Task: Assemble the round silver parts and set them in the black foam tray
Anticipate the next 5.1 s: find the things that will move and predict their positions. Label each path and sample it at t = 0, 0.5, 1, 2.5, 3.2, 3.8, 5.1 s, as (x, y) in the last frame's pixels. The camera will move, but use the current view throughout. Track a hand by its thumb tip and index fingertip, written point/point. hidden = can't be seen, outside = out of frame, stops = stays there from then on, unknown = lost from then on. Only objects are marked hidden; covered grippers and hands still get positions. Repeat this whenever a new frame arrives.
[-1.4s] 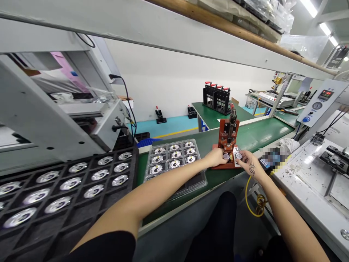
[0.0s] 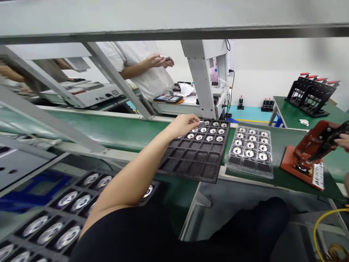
round silver part: (198, 121) (218, 148) (219, 148) (219, 148) hidden hidden hidden
round silver part: (263, 156) (263, 156) hidden (299, 169) outside hidden hidden
red-handled press lever: (348, 125) (344, 144) stops
left hand: (202, 125)/(200, 125) (219, 151)/(216, 151) (284, 159)/(287, 154) (297, 170)/(296, 172) outside unknown

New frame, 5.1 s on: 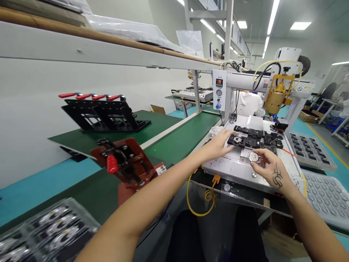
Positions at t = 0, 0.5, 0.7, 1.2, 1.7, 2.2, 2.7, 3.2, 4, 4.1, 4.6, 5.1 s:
round silver part: (253, 156) (261, 145) (246, 139) (236, 140) (241, 127) stops
round silver part: (238, 140) (238, 139) (236, 129) (218, 142) (216, 167) (227, 211) (224, 203) (220, 204) (227, 201) (227, 202) (225, 205) (230, 205)
left hand: (234, 148)/(238, 135) (237, 143)/(238, 138) (238, 136)/(238, 130) (220, 148)/(220, 139) (219, 176)/(218, 162) (227, 220)/(228, 206) (225, 214)/(225, 203) (221, 213)/(223, 203) (229, 208)/(228, 198) (228, 210)/(227, 200) (227, 213)/(226, 204) (233, 216)/(231, 202)
right hand: (251, 163)/(251, 154) (258, 149)/(260, 143) (244, 142)/(246, 138) (236, 140)/(237, 140) (276, 150)/(275, 147) (257, 202)/(253, 199) (232, 197)/(228, 191) (231, 204)/(224, 201) (253, 206)/(250, 205) (254, 202)/(251, 202) (252, 204)/(249, 204) (254, 200)/(253, 201)

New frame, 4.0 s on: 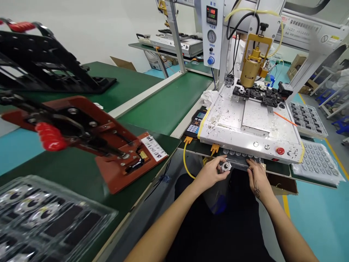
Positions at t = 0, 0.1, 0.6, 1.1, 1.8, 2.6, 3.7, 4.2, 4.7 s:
round silver part: (226, 167) (225, 168) (224, 170) (229, 171) (224, 176) (224, 182) (225, 184) stops
small silver disc: hidden hidden hidden (251, 167) (240, 175) (230, 181) (238, 183) (235, 183) (229, 183)
left hand: (227, 172)/(226, 165) (227, 174)/(225, 166) (226, 177)/(224, 170) (233, 179)/(230, 167) (223, 174)/(226, 168) (225, 181)/(228, 172) stops
right hand: (250, 170)/(247, 169) (250, 167)/(247, 166) (249, 168)/(245, 168) (253, 166)/(251, 166) (241, 172)/(243, 176) (234, 177)/(237, 183) (241, 180)/(244, 185) (237, 179)/(241, 186) (232, 179)/(236, 185)

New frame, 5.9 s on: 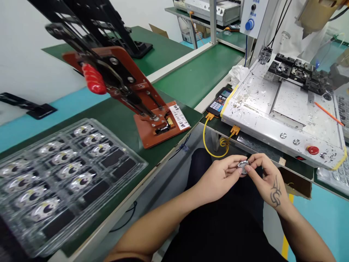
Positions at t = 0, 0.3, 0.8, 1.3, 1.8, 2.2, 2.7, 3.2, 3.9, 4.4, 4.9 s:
round silver part: hidden hidden hidden hidden hidden hidden (143, 128) (144, 124) hidden hidden outside
round silver part: (243, 167) (242, 165) (240, 158) (236, 160) (225, 154) (218, 133) (188, 122) (170, 116) (157, 129) stops
small silver disc: (244, 167) (242, 165) (240, 158) (235, 160) (224, 155) (218, 134) (188, 122) (169, 116) (154, 127) hidden hidden
red-handled press lever: (94, 79) (94, 79) (94, 79) (94, 79) (94, 79) (79, 76) outside outside outside (60, 28) (90, 72)
left hand: (245, 171)/(249, 160) (241, 171)/(247, 156) (242, 161)/(241, 158) (239, 164)/(237, 161) (221, 149)/(221, 144) (132, 68)/(104, 96) (67, 76)/(89, 83) (161, 129)/(160, 125) outside unknown
right hand: (247, 166)/(252, 172) (245, 166)/(244, 163) (241, 158)/(240, 154) (237, 161)/(238, 160) (229, 159)/(222, 144) (220, 140)/(219, 126) (189, 128)/(189, 117) (172, 122)/(171, 116) (146, 61)/(167, 84) unknown

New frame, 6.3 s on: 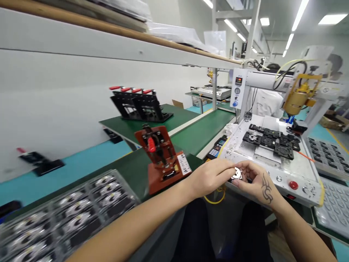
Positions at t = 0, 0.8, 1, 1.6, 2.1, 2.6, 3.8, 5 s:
round silver part: (252, 137) (252, 133) (252, 126) (234, 137) (233, 156) (253, 200) (262, 211) (259, 199)
round silver part: (237, 173) (288, 154) (266, 139) (250, 137) (258, 125) stops
left hand: (232, 177)/(240, 175) (252, 140)/(253, 136) (254, 133)/(254, 127) (236, 145)/(237, 135) (235, 165)/(236, 153) (252, 211)/(256, 201) (261, 220)/(265, 211) (259, 205)/(260, 197)
right hand: (232, 182)/(234, 169) (285, 157)/(289, 152) (263, 142)/(266, 138) (250, 138)/(253, 138) (285, 144)/(281, 142) (305, 193)/(307, 196) (273, 215)/(267, 212) (278, 200)/(275, 196)

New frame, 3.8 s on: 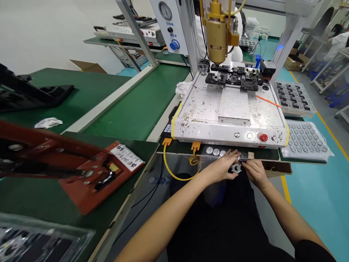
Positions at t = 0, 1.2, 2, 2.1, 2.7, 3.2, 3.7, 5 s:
round silver part: (236, 168) (231, 162) (210, 174) (209, 175) (208, 179) (210, 180) (210, 178) (196, 180)
small silver disc: hidden (249, 158) (230, 170) (230, 171) (216, 178) (215, 178) (215, 176) (203, 176)
left hand: (236, 176)/(239, 168) (232, 166)/(232, 159) (212, 173)/(216, 162) (212, 175)/(217, 164) (212, 179)/(218, 166) (213, 180)/(219, 167) (215, 181)/(218, 167) (202, 181)/(206, 176)
right hand: (247, 167)/(241, 166) (249, 158)/(246, 154) (231, 166)/(235, 172) (230, 167)/(235, 173) (219, 174)/(223, 178) (219, 174)/(223, 178) (218, 174)/(226, 176) (204, 178)/(208, 175)

